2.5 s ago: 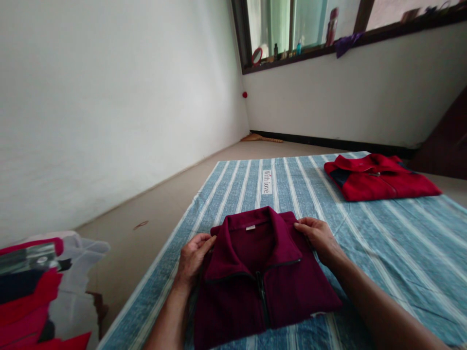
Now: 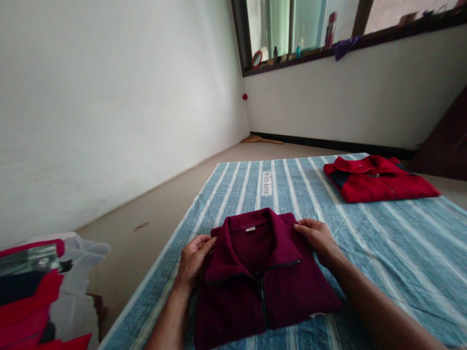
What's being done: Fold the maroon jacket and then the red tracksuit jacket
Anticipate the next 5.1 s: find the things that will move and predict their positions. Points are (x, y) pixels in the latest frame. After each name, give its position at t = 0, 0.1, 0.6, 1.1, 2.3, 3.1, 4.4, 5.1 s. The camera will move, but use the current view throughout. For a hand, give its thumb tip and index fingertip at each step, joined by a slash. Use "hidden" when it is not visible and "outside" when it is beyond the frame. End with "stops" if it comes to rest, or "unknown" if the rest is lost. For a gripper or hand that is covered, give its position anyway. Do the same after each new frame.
left hand: (218, 238)/(214, 241) (217, 239)/(215, 241) (216, 239)/(214, 241) (216, 239)/(213, 241) (216, 239)/(214, 241) (213, 237)/(209, 240) (260, 286)/(262, 284) (262, 307)/(272, 312)

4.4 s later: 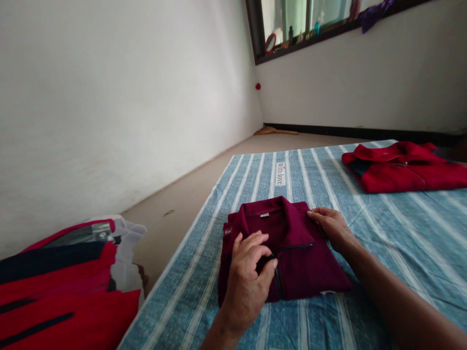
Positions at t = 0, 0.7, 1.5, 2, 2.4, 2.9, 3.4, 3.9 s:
left hand: (272, 260)/(274, 259) (274, 276)/(283, 281) (278, 285)/(281, 288) (287, 283)/(290, 274) (283, 285)/(289, 280) (274, 280)/(278, 284) (278, 287)/(285, 284) (280, 285)/(288, 284)

